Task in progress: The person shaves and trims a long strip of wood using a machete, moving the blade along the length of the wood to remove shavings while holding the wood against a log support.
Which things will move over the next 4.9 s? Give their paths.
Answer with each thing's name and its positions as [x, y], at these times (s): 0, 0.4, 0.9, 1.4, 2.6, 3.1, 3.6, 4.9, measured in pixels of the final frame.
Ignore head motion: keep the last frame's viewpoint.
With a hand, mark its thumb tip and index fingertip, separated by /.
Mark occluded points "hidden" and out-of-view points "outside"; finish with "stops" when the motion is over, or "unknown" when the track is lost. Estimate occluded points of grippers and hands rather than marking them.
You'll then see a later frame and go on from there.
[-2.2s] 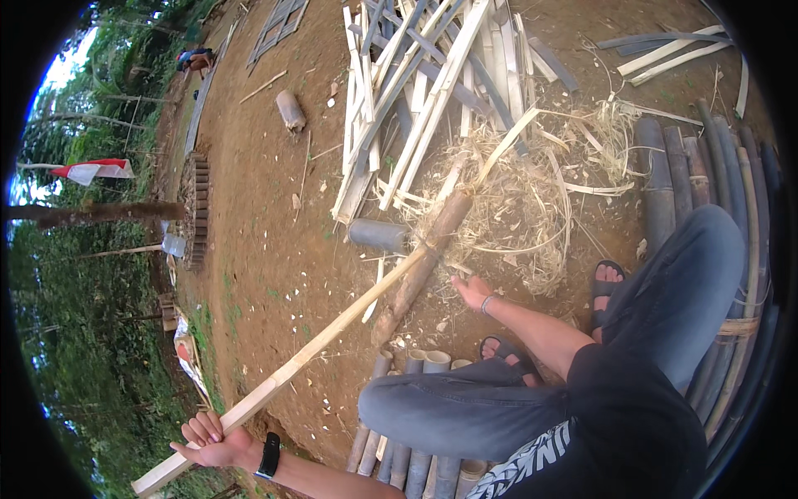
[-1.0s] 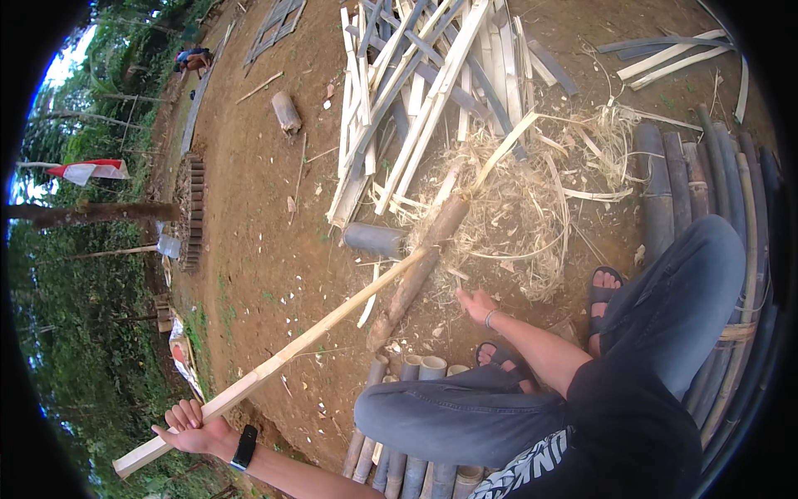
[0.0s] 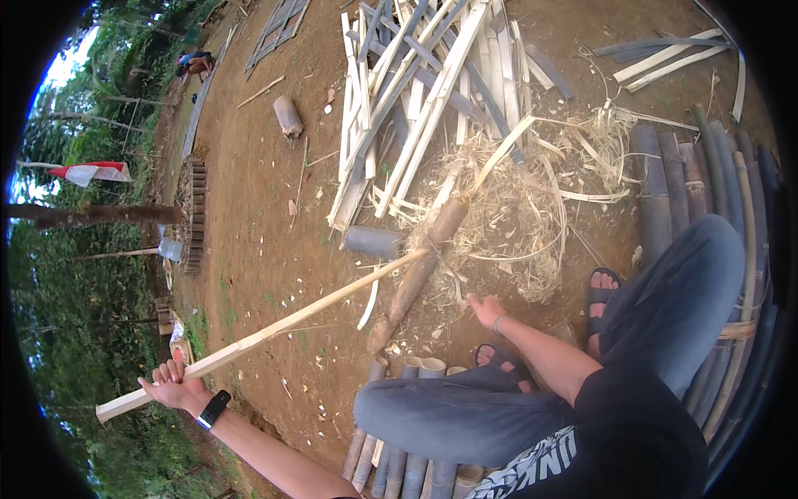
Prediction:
long pale bamboo strip: [279, 327] [273, 341] [291, 384] [336, 379] [294, 416] [291, 386] [294, 383] [261, 416]
machete: [448, 266] [411, 275] [373, 307] [447, 262] [416, 281] [423, 268] [424, 268] [434, 257]
left hand: [140, 379]/[164, 385] [136, 398]/[167, 403] [179, 467]/[208, 468] outside [212, 487]/[238, 486] [193, 461]/[216, 464] [192, 463]/[215, 467] [177, 451]/[206, 458]
right hand: [464, 297]/[481, 319] [443, 303]/[469, 327] [423, 328]/[449, 343] [458, 285]/[476, 308] [439, 302]/[463, 323] [448, 292]/[466, 317] [449, 288]/[465, 310] [454, 278]/[473, 301]

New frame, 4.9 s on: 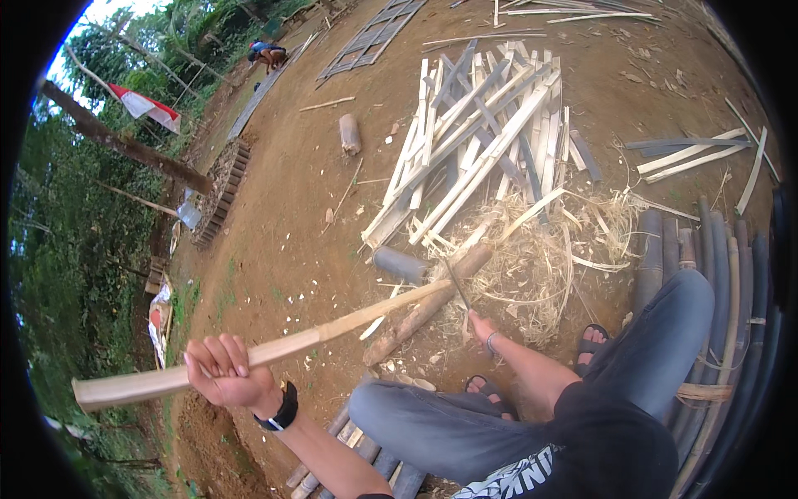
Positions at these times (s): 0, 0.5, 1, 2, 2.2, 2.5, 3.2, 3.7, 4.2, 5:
long pale bamboo strip: [297, 342] [282, 246] [311, 196] [346, 371] [321, 357] [321, 294] [332, 265] [348, 255] [346, 261] [347, 263]
machete: [458, 286] [462, 287] [464, 286] [479, 297] [458, 300] [467, 278] [463, 246] [462, 285] [459, 286] [462, 292]
left hand: [186, 346]/[214, 365] [186, 210]/[197, 224] [212, 133]/[231, 144] [252, 423]/[266, 419] [250, 389]/[271, 379] [258, 318]/[295, 305] [263, 284]/[304, 274] [273, 273]/[316, 265] [270, 277]/[314, 269] [269, 274]/[310, 268]
right hand: [470, 308]/[480, 333] [480, 310]/[484, 330] [484, 312]/[492, 332] [499, 320]/[516, 339] [486, 323]/[503, 337] [485, 308]/[492, 328] [479, 286]/[481, 313] [477, 304]/[484, 328] [478, 309]/[482, 332] [475, 318]/[485, 341]

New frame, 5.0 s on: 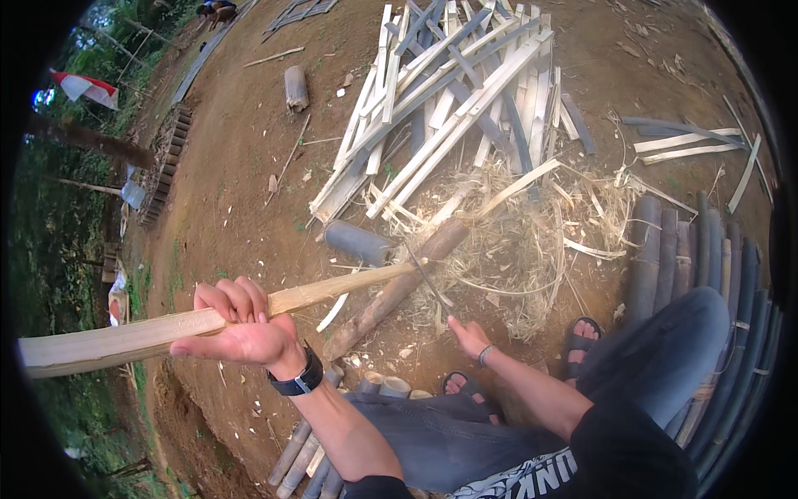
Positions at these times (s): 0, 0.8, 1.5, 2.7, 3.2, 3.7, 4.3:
long pale bamboo strip: [277, 302] [272, 302] [263, 301] [225, 320] [230, 325] [230, 317] [229, 311]
machete: [429, 282] [432, 287] [436, 289] [435, 270] [424, 231] [430, 225] [442, 276]
left hand: [166, 348]/[225, 314] [161, 344]/[222, 311] [162, 340]/[219, 312] [194, 342]/[234, 316] [197, 347]/[237, 318] [196, 339]/[242, 308] [192, 335]/[237, 306]
right hand: [447, 314]/[460, 339] [451, 317]/[460, 345] [452, 326]/[470, 341] [460, 305]/[474, 315] [454, 282]/[463, 297] [462, 285]/[461, 306] [470, 307]/[480, 323]

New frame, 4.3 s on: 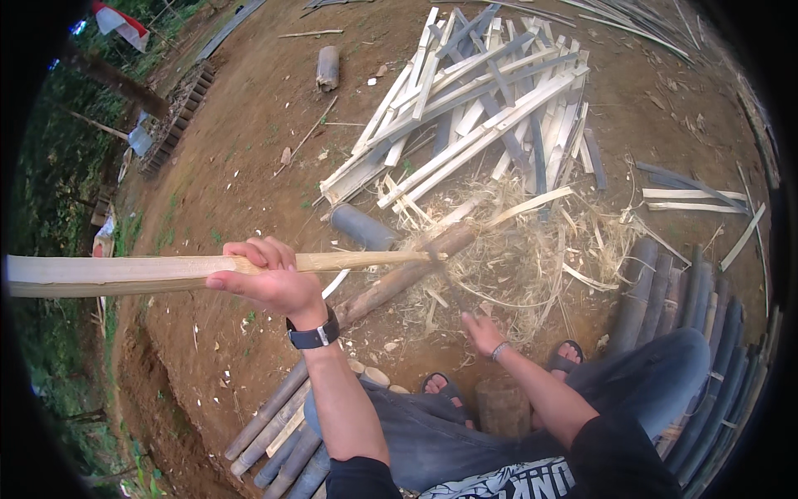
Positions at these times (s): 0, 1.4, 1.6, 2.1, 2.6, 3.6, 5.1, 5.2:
long pale bamboo strip: [247, 267] [248, 254] [253, 254] [251, 261] [250, 317] [240, 299] [249, 305] [250, 306]
machete: [446, 278] [447, 230] [442, 256] [448, 237] [444, 244] [433, 267] [426, 265] [433, 264]
left hand: [201, 284]/[254, 263] [203, 267]/[259, 249] [203, 265]/[259, 246] [205, 275]/[261, 254] [201, 340]/[251, 311] [187, 318]/[238, 299] [202, 331]/[253, 303] [201, 331]/[252, 301]
right hand: [469, 312]/[475, 331] [461, 292]/[459, 317] [459, 294]/[460, 319] [466, 293]/[460, 322] [457, 294]/[469, 315] [445, 303]/[447, 331] stops

